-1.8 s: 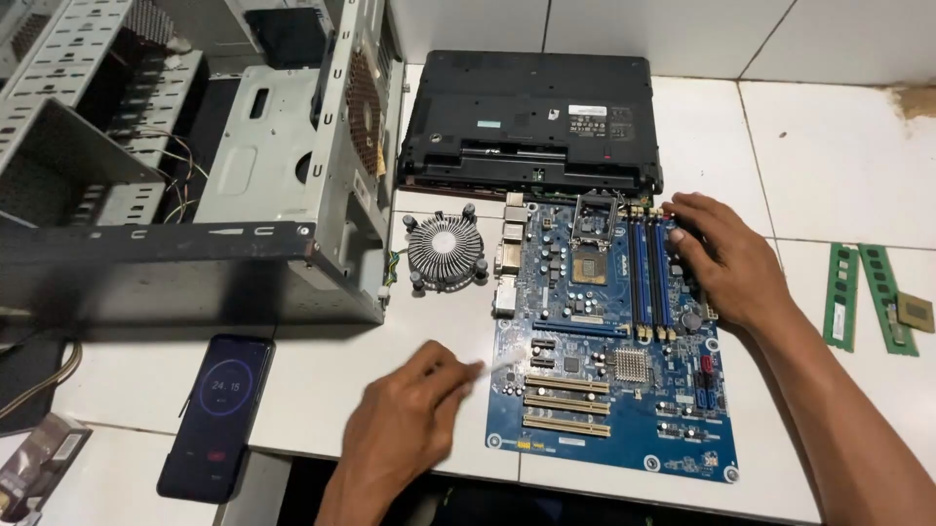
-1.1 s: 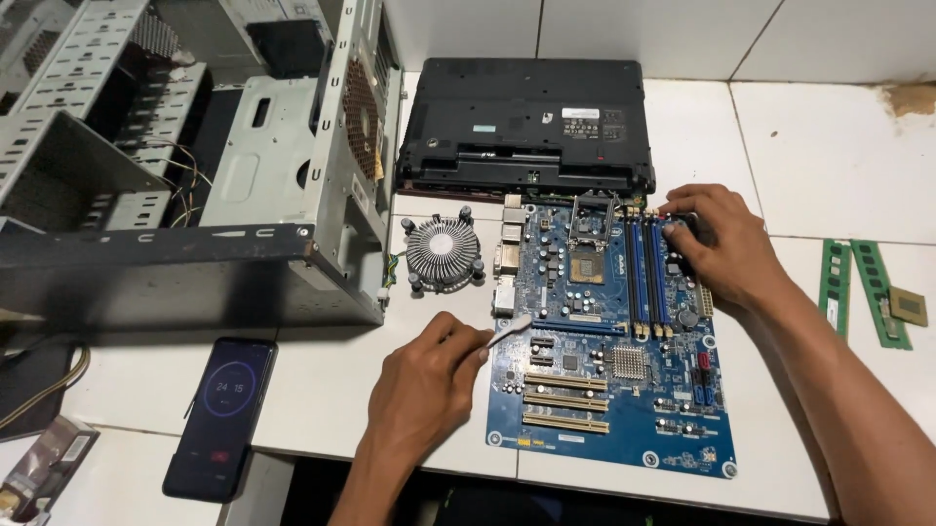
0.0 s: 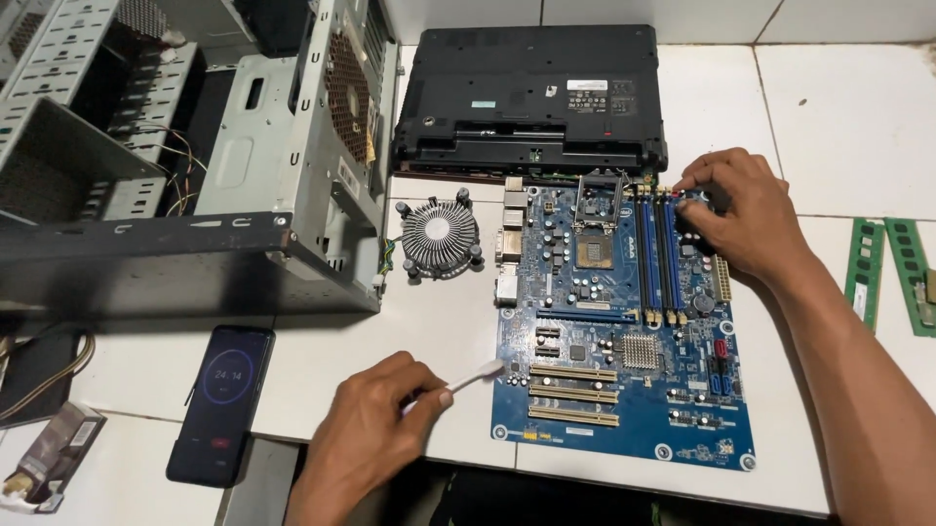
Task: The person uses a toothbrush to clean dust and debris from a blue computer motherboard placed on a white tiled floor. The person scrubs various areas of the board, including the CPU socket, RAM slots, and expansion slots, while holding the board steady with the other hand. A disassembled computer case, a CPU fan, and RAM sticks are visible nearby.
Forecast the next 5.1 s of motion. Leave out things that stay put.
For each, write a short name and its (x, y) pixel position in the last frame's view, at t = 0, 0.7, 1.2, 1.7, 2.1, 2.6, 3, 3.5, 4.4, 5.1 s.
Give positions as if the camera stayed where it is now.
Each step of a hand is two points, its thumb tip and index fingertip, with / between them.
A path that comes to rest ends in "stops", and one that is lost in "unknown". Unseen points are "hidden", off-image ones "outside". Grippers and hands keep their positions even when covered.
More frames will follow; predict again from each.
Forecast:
white and purple toothbrush: (459, 384) (500, 413) (512, 413) (553, 413) (583, 407) (574, 399) (534, 369) (509, 338) (523, 333) (549, 351)
left hand: (444, 394)/(440, 397) (496, 431)/(488, 430) (511, 431)/(500, 437) (547, 433)/(533, 434) (577, 426)/(563, 423) (571, 417)/(556, 419) (529, 383)/(509, 391) (500, 355)/(492, 356) (514, 341)/(495, 345) (541, 358)/(518, 363)

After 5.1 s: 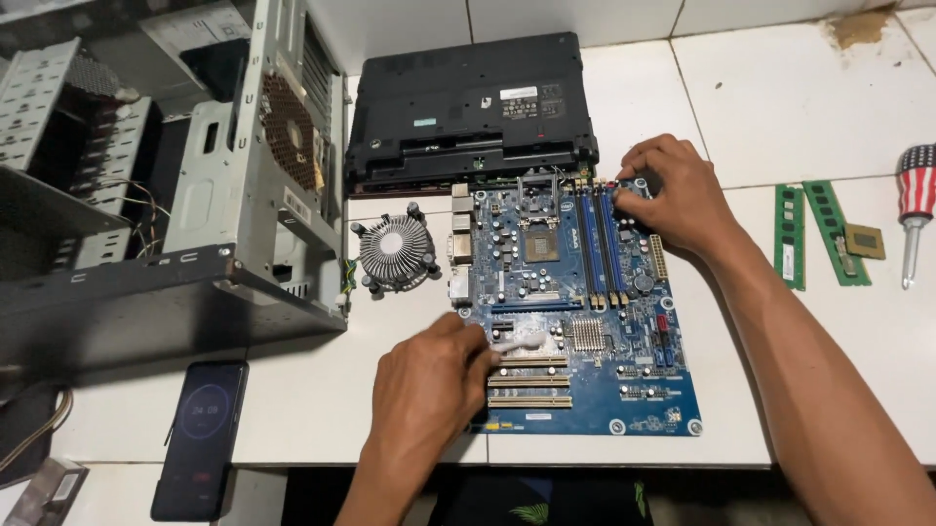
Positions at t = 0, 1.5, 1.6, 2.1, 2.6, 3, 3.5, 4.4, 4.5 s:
white and purple toothbrush: (502, 346) (551, 327) (552, 336) (559, 342) (569, 349) (566, 338) (501, 340) (468, 368) (484, 365)
left hand: (495, 354)/(474, 361) (543, 336)/(528, 340) (542, 344)/(527, 351) (548, 352)/(533, 353) (554, 357)/(537, 362) (554, 347)/(537, 352) (498, 348)/(479, 349) (457, 378)/(443, 384) (475, 377)/(461, 381)

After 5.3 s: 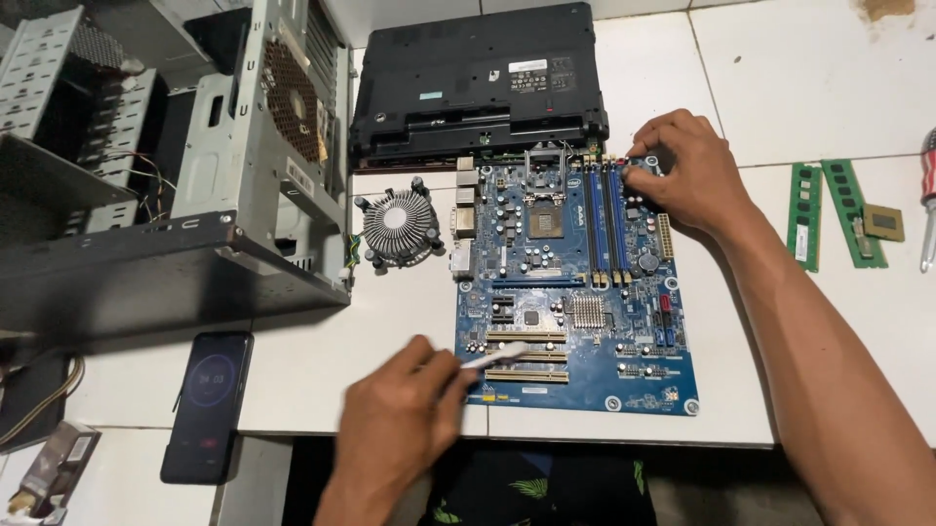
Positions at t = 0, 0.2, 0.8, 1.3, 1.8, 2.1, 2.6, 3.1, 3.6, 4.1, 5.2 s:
white and purple toothbrush: (483, 361) (505, 366) (489, 370) (411, 391) (462, 373) (501, 361) (487, 361) (463, 367) (462, 411) (503, 400) (617, 415)
left hand: (476, 375)/(459, 374) (496, 378)/(480, 384) (481, 388)/(464, 386) (402, 400)/(395, 400) (451, 379)/(437, 379) (491, 365)/(467, 369) (479, 368)/(463, 358) (454, 380)/(441, 376) (472, 433)/(440, 445) (504, 416)/(478, 416) (546, 386)/(514, 307)
right hand: (627, 173)/(634, 160) (628, 174)/(635, 163) (628, 172)/(632, 157) (631, 175)/(636, 163) (629, 174)/(633, 161) (630, 174)/(635, 162) (629, 172)/(634, 160) (630, 175)/(636, 163) (626, 177)/(633, 162) (628, 174)/(635, 161) (610, 443)/(619, 394)

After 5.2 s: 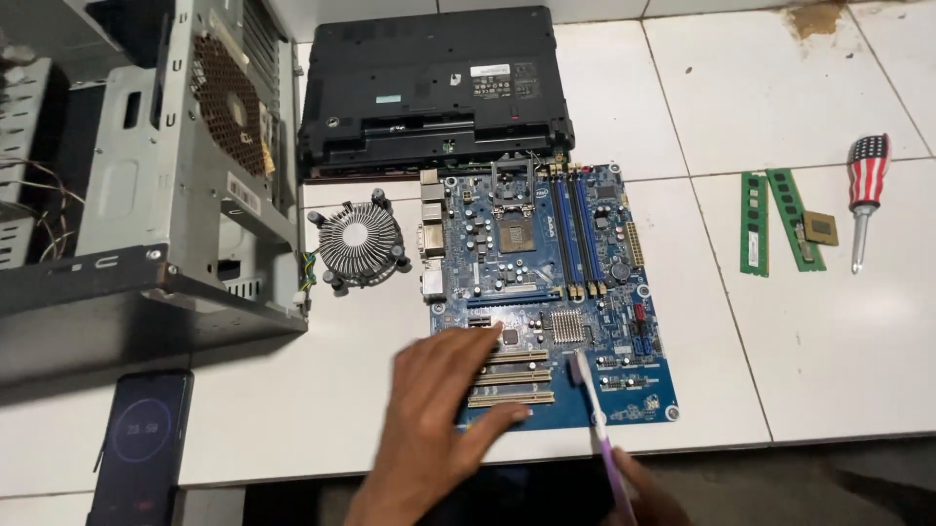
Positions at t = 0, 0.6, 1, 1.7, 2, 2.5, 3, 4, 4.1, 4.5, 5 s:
white and purple toothbrush: (601, 431) (580, 447) (607, 405) (602, 379) (589, 389) (556, 432) (550, 451) (508, 311) (510, 315) (572, 324) (619, 363)
left hand: (533, 412)/(496, 331) (495, 403)/(479, 352) (487, 411)/(476, 355) (486, 404)/(475, 349) (486, 404)/(475, 349) (480, 441)/(473, 346) (478, 446)/(472, 347) (476, 432)/(428, 348) (477, 432)/(428, 345) (483, 427)/(431, 344) (484, 425)/(430, 343)
right hand: (596, 461)/(602, 410) (592, 503)/(586, 439) (685, 449)/(627, 403) (689, 395)/(607, 364) (674, 416)/(595, 377) (617, 479)/(555, 428) (619, 498)/(562, 444) (567, 329)/(525, 307) (564, 320)/(527, 308) (628, 353)/(586, 316) (681, 417)/(637, 349)

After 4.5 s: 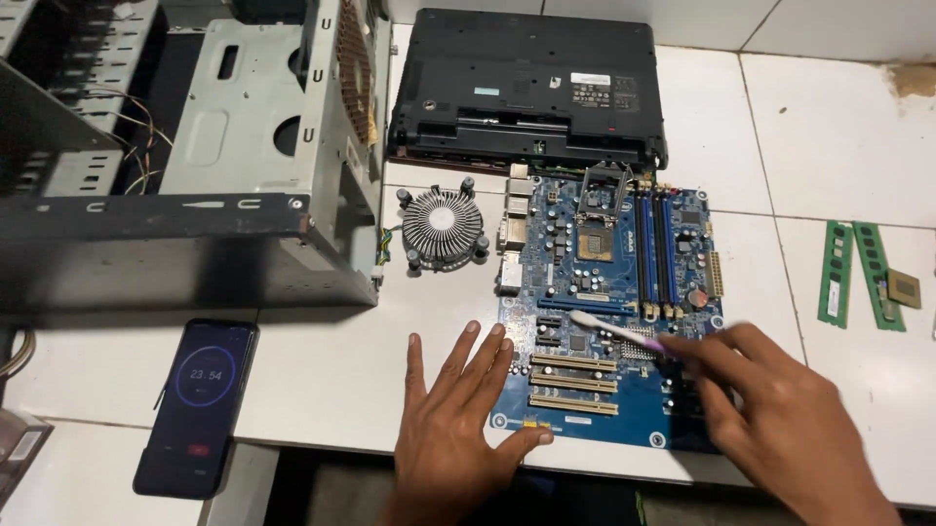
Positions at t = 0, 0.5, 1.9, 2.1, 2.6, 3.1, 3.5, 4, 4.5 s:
white and purple toothbrush: (648, 343) (690, 390) (654, 424) (656, 420) (650, 418) (644, 392) (626, 391) (698, 430) (760, 450)
left hand: (553, 431)/(510, 340) (552, 429)/(511, 339) (594, 412)/(586, 341) stops
right hand: (705, 381)/(664, 337) (750, 455)/(714, 379) (656, 487)/(654, 421) (671, 445)/(659, 427) (660, 471)/(657, 417) (645, 442)/(646, 401) (629, 439)/(628, 401) (704, 478)/(697, 430) (824, 519)/(785, 451)

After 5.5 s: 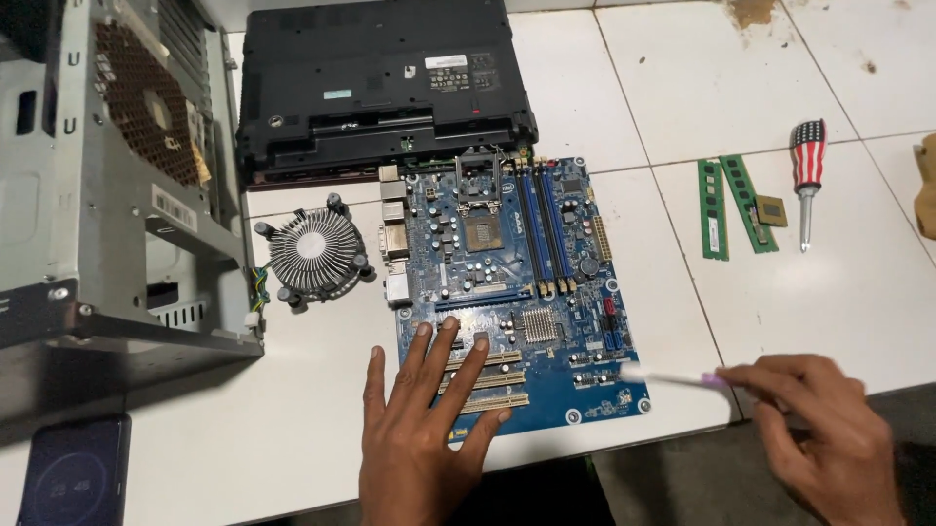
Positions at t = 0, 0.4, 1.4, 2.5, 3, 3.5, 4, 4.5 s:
white and purple toothbrush: (703, 381) (697, 360) (679, 322) (670, 385) (657, 395) (660, 274) (677, 288) (647, 194)
right hand: (764, 400)/(731, 373) (745, 388)/(719, 359) (729, 330)/(695, 312) (696, 435)/(682, 383) (684, 459)/(657, 408) (703, 301)/(681, 268) (724, 310)/(689, 286) (697, 216)/(670, 193)

